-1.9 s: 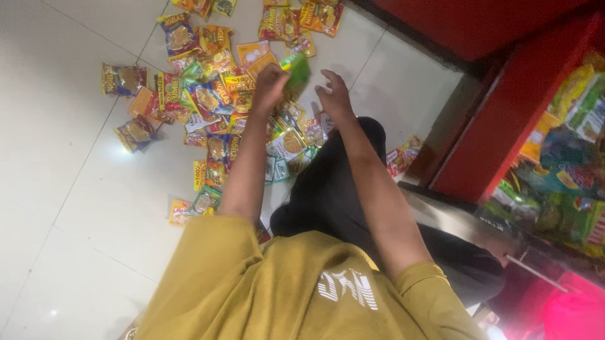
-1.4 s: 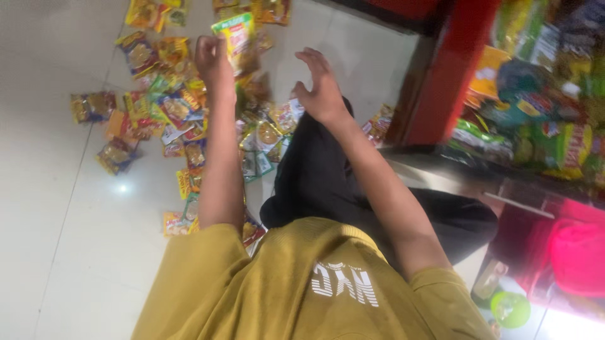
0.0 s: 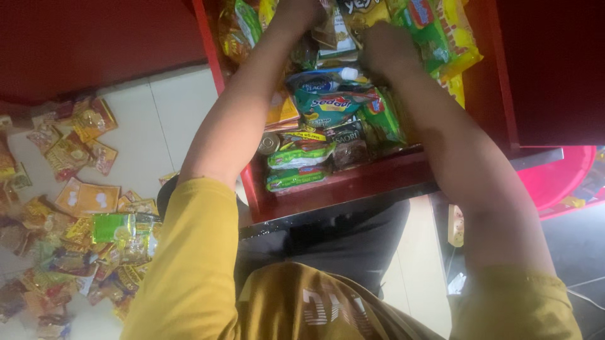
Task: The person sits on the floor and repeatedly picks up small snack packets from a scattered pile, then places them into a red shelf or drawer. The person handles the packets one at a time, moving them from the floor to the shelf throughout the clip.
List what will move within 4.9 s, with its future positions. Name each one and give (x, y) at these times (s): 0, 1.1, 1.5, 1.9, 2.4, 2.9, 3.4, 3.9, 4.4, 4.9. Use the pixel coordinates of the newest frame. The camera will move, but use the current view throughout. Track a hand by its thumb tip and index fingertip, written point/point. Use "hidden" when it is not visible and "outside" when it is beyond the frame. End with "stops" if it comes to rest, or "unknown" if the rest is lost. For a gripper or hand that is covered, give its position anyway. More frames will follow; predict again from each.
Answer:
green and yellow seasoning sachet: (326, 25) (338, 35) (326, 34) hidden hidden hidden hidden hidden hidden hidden
white and green seasoning sachet: (115, 228) (115, 228) (115, 228) (115, 228) (115, 228) (123, 219) (127, 211) (120, 198) (131, 192) (207, 113)
left hand: (318, 14)/(315, 4) (332, 42)/(333, 14) (304, 20)/(285, 15) (111, 173)/(84, 147) (83, 253)/(65, 246) (134, 232)/(116, 228) (141, 214)/(116, 211) (115, 213)/(121, 202) (116, 196)/(111, 188) (186, 108)/(173, 87)
right hand: (363, 52)/(371, 48) (361, 42)/(358, 21) (349, 42)/(352, 21) (298, 50)/(303, 34) (118, 244)/(86, 223) (155, 213)/(144, 198) (148, 212)/(138, 199) (127, 192)/(130, 199) (134, 186)/(118, 167) (235, 151)/(224, 111)

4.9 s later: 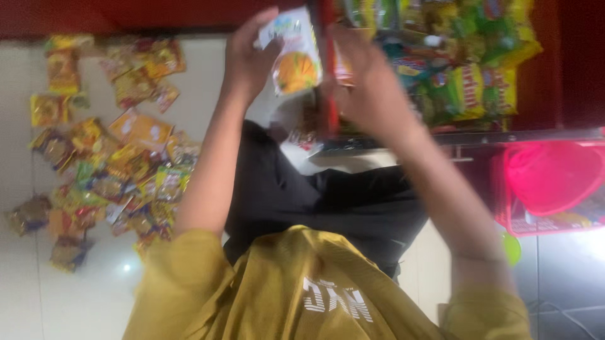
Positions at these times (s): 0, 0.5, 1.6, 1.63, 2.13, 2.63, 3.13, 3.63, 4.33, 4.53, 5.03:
white and green seasoning sachet: (293, 52) (383, 15) (400, 28) (400, 29) (402, 25) (401, 27) (387, 20) stops
left hand: (279, 39)/(276, 13) (379, 15)/(382, 1) (401, 48)/(406, 19) (402, 47)/(405, 20) (403, 37)/(407, 9) (404, 40)/(407, 7) unknown
right hand: (328, 84)/(337, 34) (430, 37)/(448, 40) (422, 43)/(423, 32) (422, 45)/(423, 36) (420, 52)/(431, 22) (449, 74)/(434, 26) (452, 58)/(453, 28) (259, 106)/(248, 62) (194, 155)/(180, 134) (194, 153)/(183, 131) (189, 147)/(182, 123)

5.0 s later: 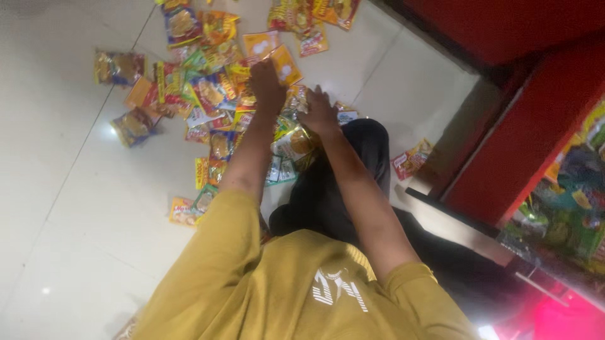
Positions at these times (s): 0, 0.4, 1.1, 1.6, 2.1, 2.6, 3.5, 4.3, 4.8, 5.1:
orange sachet with white picture: (284, 66) (281, 69) (342, 94) (516, 131) (521, 159) (525, 169) (578, 180) (562, 154) stops
left hand: (285, 85)/(271, 57) (283, 77)/(271, 62) (329, 91)/(332, 64) (519, 103)/(514, 94) (564, 134)/(568, 122) (516, 169)/(521, 157) (549, 189)/outside (327, 130)/(329, 92) (247, 138)/(241, 121) (261, 144)/(251, 128)
right hand: (298, 115)/(307, 87) (297, 115)/(310, 88) (344, 115)/(370, 74) (560, 176)/(603, 150) (573, 197)/outside (563, 205)/(600, 175) (566, 193)/outside (368, 158)/(397, 111) (305, 131)/(310, 99) (296, 129)/(302, 98)

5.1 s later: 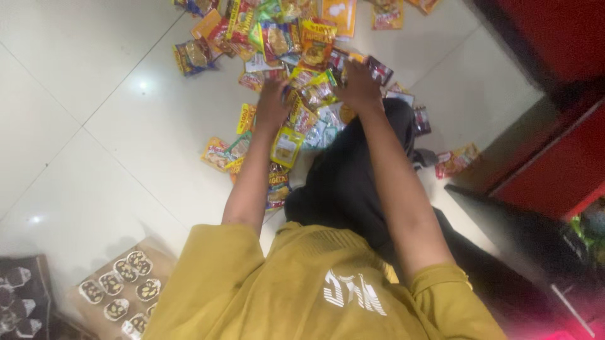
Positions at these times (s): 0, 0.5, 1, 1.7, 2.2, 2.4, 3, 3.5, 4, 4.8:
yellow Racik seasoning sachet: (303, 77) (301, 76) (282, 71) (345, 70) (473, 99) (512, 117) outside outside outside outside
left hand: (291, 99)/(285, 80) (304, 91)/(284, 70) (282, 73)/(274, 69) (336, 67)/(332, 38) (435, 84)/(450, 45) (487, 103)/(507, 62) outside outside outside outside
right hand: (332, 91)/(347, 60) (327, 88)/(342, 59) (329, 90)/(346, 64) (347, 73)/(348, 73) (465, 109)/(495, 86) outside outside outside outside outside

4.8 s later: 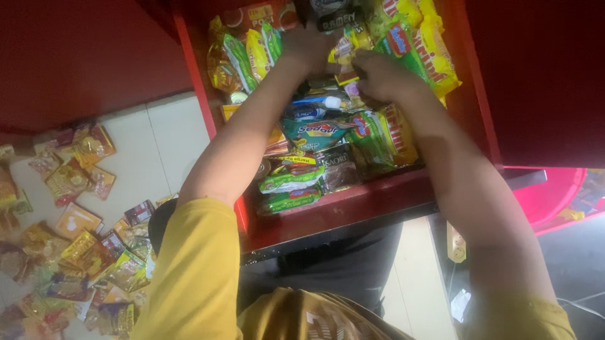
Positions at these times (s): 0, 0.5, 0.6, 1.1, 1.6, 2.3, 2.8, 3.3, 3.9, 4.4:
yellow Racik seasoning sachet: (347, 51) (350, 47) (351, 48) (348, 46) (350, 39) (353, 39) (360, 38) (358, 38) (360, 42) (362, 49)
left hand: (337, 73)/(339, 28) (337, 71)/(344, 53) (338, 66)/(343, 48) (329, 65)/(342, 43) (338, 64)/(345, 50) (340, 67)/(346, 43) (347, 64)/(352, 39) (339, 71)/(352, 37) (339, 72)/(353, 39) (309, 75)/(313, 31)
right hand: (360, 83)/(352, 60) (385, 64)/(369, 37) (375, 64)/(366, 50) (353, 73)/(355, 54) (351, 73)/(354, 54) (346, 74)/(358, 48) (344, 74)/(352, 54) (348, 80)/(354, 50) (350, 82)/(355, 60) (356, 74)/(364, 50)

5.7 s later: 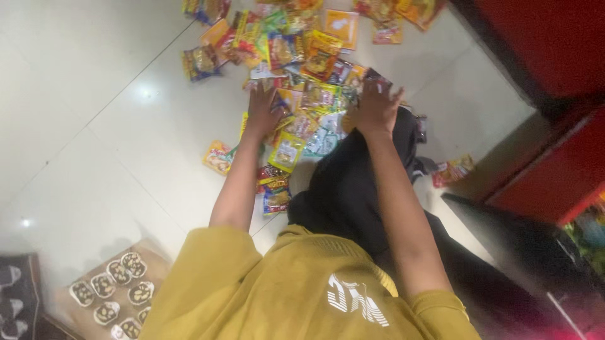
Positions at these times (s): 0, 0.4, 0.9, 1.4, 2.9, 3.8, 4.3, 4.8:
blue Migelas noodle packet: (281, 106) (280, 103) (274, 108) (274, 102) (274, 102) (289, 93) stops
left hand: (281, 108)/(274, 83) (280, 98)/(265, 80) (256, 98)/(247, 82) (255, 97)/(246, 80) (330, 103)/(328, 80) (284, 105)/(269, 84) (280, 89)/(268, 75) (289, 63)/(288, 30)
right hand: (350, 106)/(367, 77) (341, 101)/(366, 71) (331, 111)/(344, 86) (320, 103)/(335, 70) (329, 80)/(348, 59) (315, 111)/(314, 92) (317, 106)/(317, 92) (307, 112)/(308, 84)

